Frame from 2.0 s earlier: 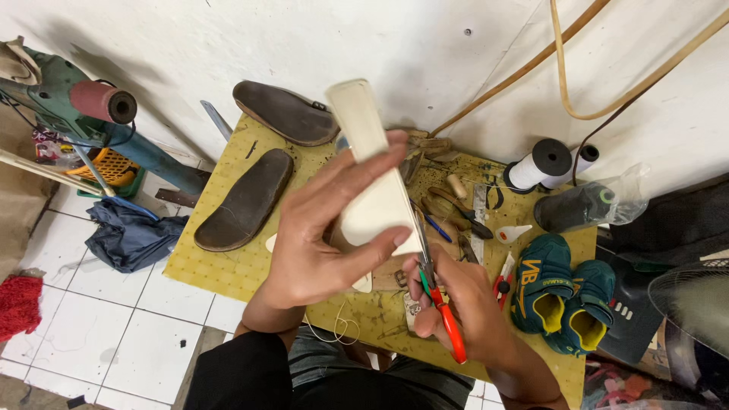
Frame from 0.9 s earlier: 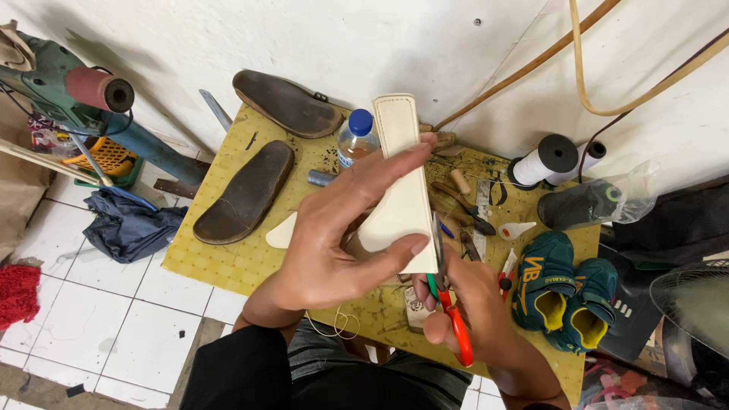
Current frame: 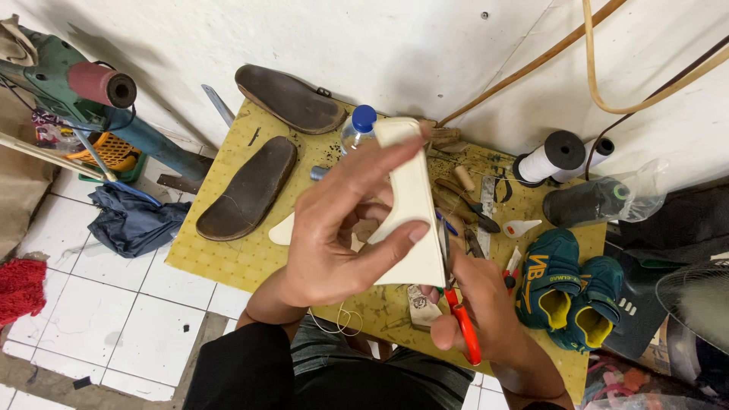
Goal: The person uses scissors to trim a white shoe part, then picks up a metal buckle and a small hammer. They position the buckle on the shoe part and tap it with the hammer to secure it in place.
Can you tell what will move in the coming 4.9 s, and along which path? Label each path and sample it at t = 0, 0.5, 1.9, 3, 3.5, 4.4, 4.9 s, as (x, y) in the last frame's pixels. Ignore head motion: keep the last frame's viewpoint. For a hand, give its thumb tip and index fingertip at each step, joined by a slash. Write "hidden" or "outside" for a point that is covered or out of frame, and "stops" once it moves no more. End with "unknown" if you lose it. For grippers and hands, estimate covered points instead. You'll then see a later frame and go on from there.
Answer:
white leather shoe part: (411, 214) (415, 222) (446, 265) (458, 270) (460, 275) (459, 275) (427, 271)
scissors with red and green handles: (450, 290) (451, 293) (468, 285) (478, 282) (483, 278) (479, 280) (467, 271)
left hand: (426, 221)/(406, 153) (430, 232)/(418, 162) (456, 250)/(459, 187) (470, 252)/(478, 194) (476, 255)/(485, 194) (470, 261)/(472, 194) (454, 230)/(429, 234)
right hand: (446, 339)/(416, 258) (431, 332)/(432, 292) (433, 295)/(436, 267) (446, 273)/(446, 245) (455, 265)/(458, 263) (441, 274)/(450, 251) (438, 262)/(442, 227)

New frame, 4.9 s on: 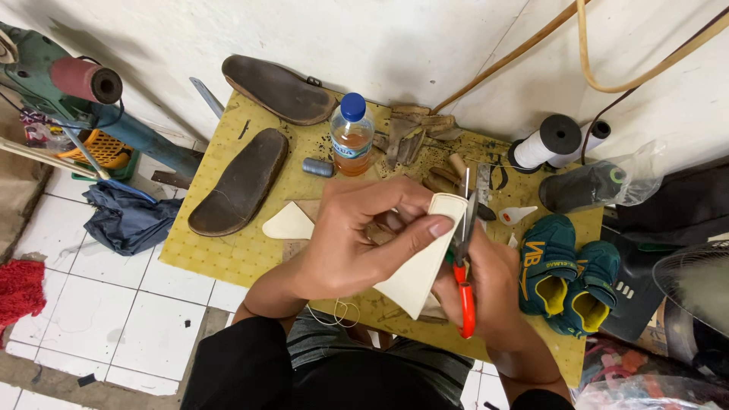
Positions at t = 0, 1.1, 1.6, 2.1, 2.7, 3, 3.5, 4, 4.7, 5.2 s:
white leather shoe part: (419, 264) (388, 241) (396, 249) (429, 270) (420, 275) (415, 276) (387, 281) (368, 282) (345, 280) (339, 278)
scissors with red and green handles: (462, 262) (460, 269) (459, 269) (459, 269) (459, 269) (459, 270) (454, 274) stops
left hand: (447, 222)/(421, 227) (431, 216)/(428, 213) (437, 222)/(436, 221) (455, 232)/(435, 239) (451, 230)/(425, 239) (448, 232)/(433, 236) (440, 237)/(441, 242) (431, 239)/(426, 244) (414, 233)/(404, 239) (412, 234)/(392, 245)
right hand: (432, 254)/(436, 218) (434, 264)/(434, 254) (426, 273)/(427, 273) (447, 304)/(444, 264) (447, 307)/(449, 275) (447, 305)/(443, 270) (448, 311)/(440, 284) (440, 311)/(425, 268) (441, 319)/(425, 269) (440, 324)/(428, 269)

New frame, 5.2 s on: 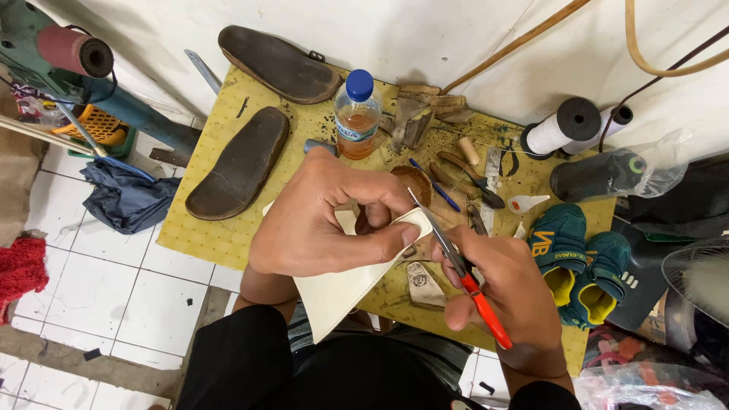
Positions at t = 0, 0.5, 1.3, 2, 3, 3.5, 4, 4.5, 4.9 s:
white leather shoe part: (344, 273) (341, 271) (398, 215) (354, 319) (329, 259) (303, 279) (324, 308) (323, 322) (320, 318)
scissors with red and green handles: (462, 271) (471, 272) (497, 261) (424, 300) (444, 326) (384, 351) (395, 348) stops
left hand: (424, 227)/(402, 239) (423, 224)/(414, 232) (427, 200)/(433, 164) (366, 330)/(364, 297) (361, 283)/(358, 287) (349, 281)/(337, 269) (377, 319)/(364, 319) (378, 324)/(360, 328) (377, 324)/(358, 327)
right hand: (450, 322)/(436, 260) (454, 320)/(450, 265) (470, 296)/(478, 261) (385, 322)/(397, 297) (411, 330)/(427, 299) (379, 383)/(364, 344) (389, 380)/(370, 321) (389, 393)/(378, 310) (385, 396)/(380, 308)

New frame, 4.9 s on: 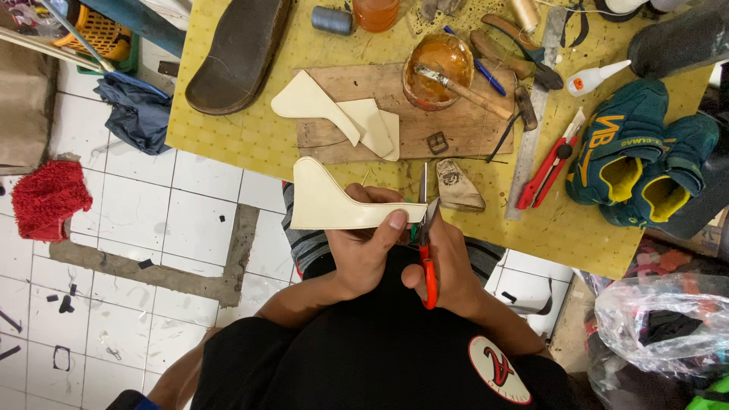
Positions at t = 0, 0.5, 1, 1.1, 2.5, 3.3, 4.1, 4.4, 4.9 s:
white leather shoe part: (338, 206) (337, 204) (338, 204) (337, 204) (322, 189) (317, 188) (342, 119) (353, 112) (354, 108)
scissors with red and green handles: (423, 240) (424, 240) (426, 241) (426, 241) (422, 246) (419, 246) (411, 247) (408, 249) (405, 250)
left hand: (403, 211)/(381, 217) (402, 212)/(378, 220) (404, 213)/(378, 220) (405, 214)/(380, 221) (405, 221)/(390, 217) (401, 217)/(391, 210) (385, 207)/(361, 160) (390, 213)/(361, 155) (380, 210)/(358, 146)
right hand: (411, 283)/(406, 201) (412, 278)/(402, 199) (415, 281)/(405, 207) (417, 283)/(405, 213) (412, 285)/(402, 238) (410, 286)/(400, 241) (401, 290)/(395, 241) (402, 290)/(395, 244) (393, 294)/(392, 245)

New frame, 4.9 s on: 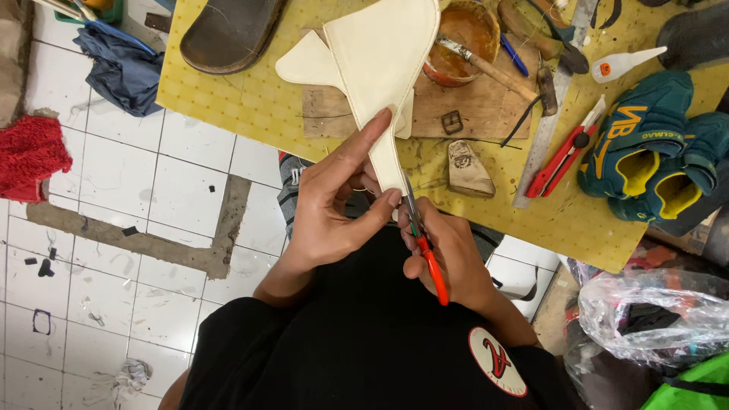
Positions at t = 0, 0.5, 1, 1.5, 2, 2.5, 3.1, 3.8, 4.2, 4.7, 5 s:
white leather shoe part: (379, 74) (376, 70) (378, 71) (372, 75) (374, 82) (366, 84) (379, 104) (369, 117) (366, 129) (382, 138) (377, 140)
left hand: (397, 190)/(381, 118) (397, 188)/(378, 109) (399, 192)/(382, 110) (392, 181)/(377, 111) (394, 190)/(375, 113) (384, 178)/(375, 123) (394, 193)/(379, 133) (377, 182)/(361, 126) (383, 192)/(363, 141) (394, 204)/(381, 151) (385, 188)/(373, 141)
right hand: (406, 279)/(402, 227) (408, 278)/(397, 226) (398, 276)/(397, 225) (405, 277)/(395, 225) (401, 276)/(398, 227) (399, 271)/(398, 229) (403, 279)/(400, 227) (415, 286)/(399, 232) (407, 296)/(399, 241) (406, 285)/(407, 245) (401, 273)/(403, 243)

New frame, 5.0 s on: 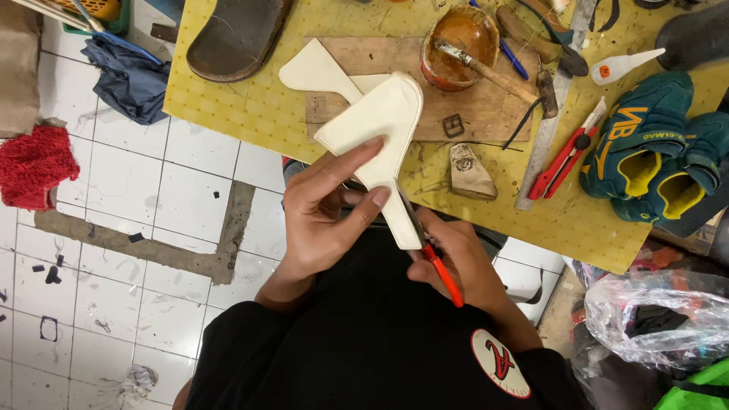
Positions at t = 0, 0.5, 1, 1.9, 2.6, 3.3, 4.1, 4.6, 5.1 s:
white leather shoe part: (378, 145) (390, 162) (383, 152) (388, 179) (388, 182) (387, 168) (388, 169) (400, 180) (398, 178)
left hand: (387, 191)/(375, 145) (401, 205)/(385, 159) (395, 198)/(384, 151) (402, 204)/(389, 170) (398, 203)/(389, 173) (395, 193)/(380, 159) (398, 198)/(376, 160) (410, 206)/(391, 166) (408, 205)/(390, 162)
right hand: (404, 275)/(405, 245) (407, 239)/(404, 234) (407, 247)/(412, 242) (416, 234)/(415, 243) (413, 234)/(413, 242) (413, 237)/(407, 234) (410, 240)/(405, 227) (418, 234)/(412, 228) (411, 231)/(407, 227)

